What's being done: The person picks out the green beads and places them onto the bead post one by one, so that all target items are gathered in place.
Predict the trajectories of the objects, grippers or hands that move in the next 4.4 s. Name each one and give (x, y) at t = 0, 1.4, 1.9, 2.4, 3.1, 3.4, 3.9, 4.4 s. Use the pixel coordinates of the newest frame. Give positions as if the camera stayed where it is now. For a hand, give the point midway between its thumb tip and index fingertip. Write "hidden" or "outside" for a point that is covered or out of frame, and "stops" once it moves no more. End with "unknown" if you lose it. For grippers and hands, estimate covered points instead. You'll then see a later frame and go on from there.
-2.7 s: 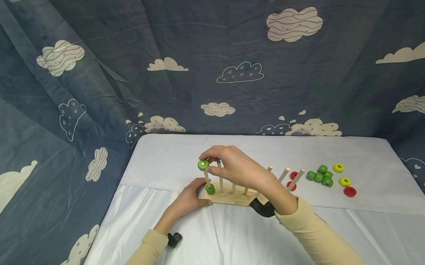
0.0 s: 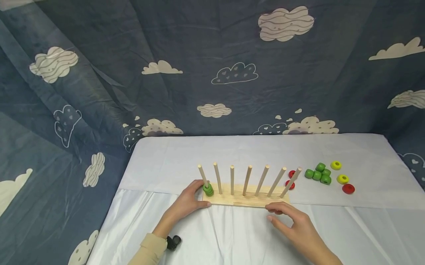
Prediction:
green wooden bead: (325, 180) (325, 180) (323, 179) (325, 179) (326, 185) (324, 183) (322, 177) (319, 167)
right hand: (272, 212) (333, 181) (328, 180) (329, 180) (330, 185) (328, 184) (325, 176) (325, 167)

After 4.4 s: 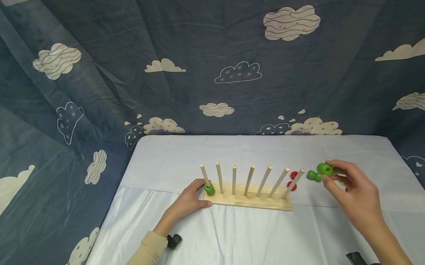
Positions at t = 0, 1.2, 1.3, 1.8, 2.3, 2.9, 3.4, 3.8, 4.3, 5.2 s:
green wooden bead: (325, 169) (302, 154) (298, 153) (280, 153) (259, 155) (236, 156) (223, 156) (208, 157) (202, 160) (203, 167)
right hand: (328, 169) (307, 156) (305, 156) (287, 158) (266, 159) (244, 159) (229, 158) (215, 160) (208, 163) (209, 167)

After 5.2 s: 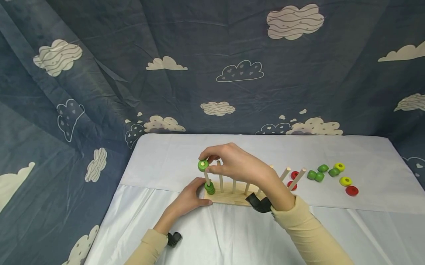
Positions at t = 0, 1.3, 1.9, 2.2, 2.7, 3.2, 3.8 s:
green wooden bead: (203, 166) (209, 184) stops
right hand: (210, 166) (231, 190) (251, 204) (264, 207) (287, 208) (311, 201) (324, 185)

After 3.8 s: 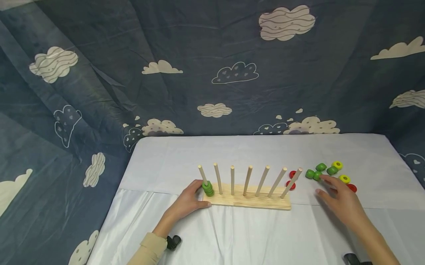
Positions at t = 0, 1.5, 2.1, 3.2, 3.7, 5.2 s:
green wooden bead: (317, 176) (318, 178) (315, 170) (304, 150) (293, 147) (238, 146)
right hand: (321, 183) (320, 177) (318, 169) (307, 152) (297, 150) (245, 150)

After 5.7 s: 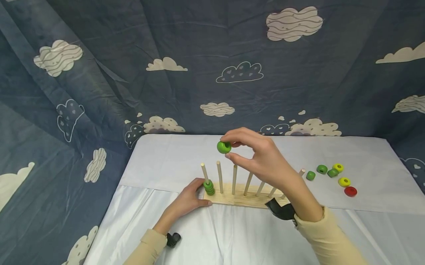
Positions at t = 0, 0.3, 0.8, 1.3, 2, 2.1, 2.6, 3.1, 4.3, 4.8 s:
green wooden bead: (224, 146) (214, 149) (204, 156) (203, 161) (206, 177) (208, 182) stops
right hand: (230, 151) (220, 152) (211, 159) (209, 164) (210, 166) (210, 165) (215, 170) (229, 190) (287, 205) (310, 195)

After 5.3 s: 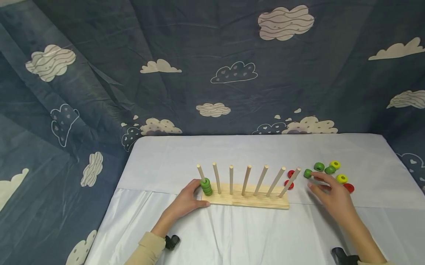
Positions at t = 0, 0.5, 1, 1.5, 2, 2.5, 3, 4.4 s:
green wooden bead: (307, 174) (308, 173) (308, 173) (310, 174) (309, 171) (306, 163) (305, 157) (280, 144)
right hand: (313, 178) (312, 173) (312, 174) (312, 173) (312, 172) (309, 165) (308, 159) (288, 149)

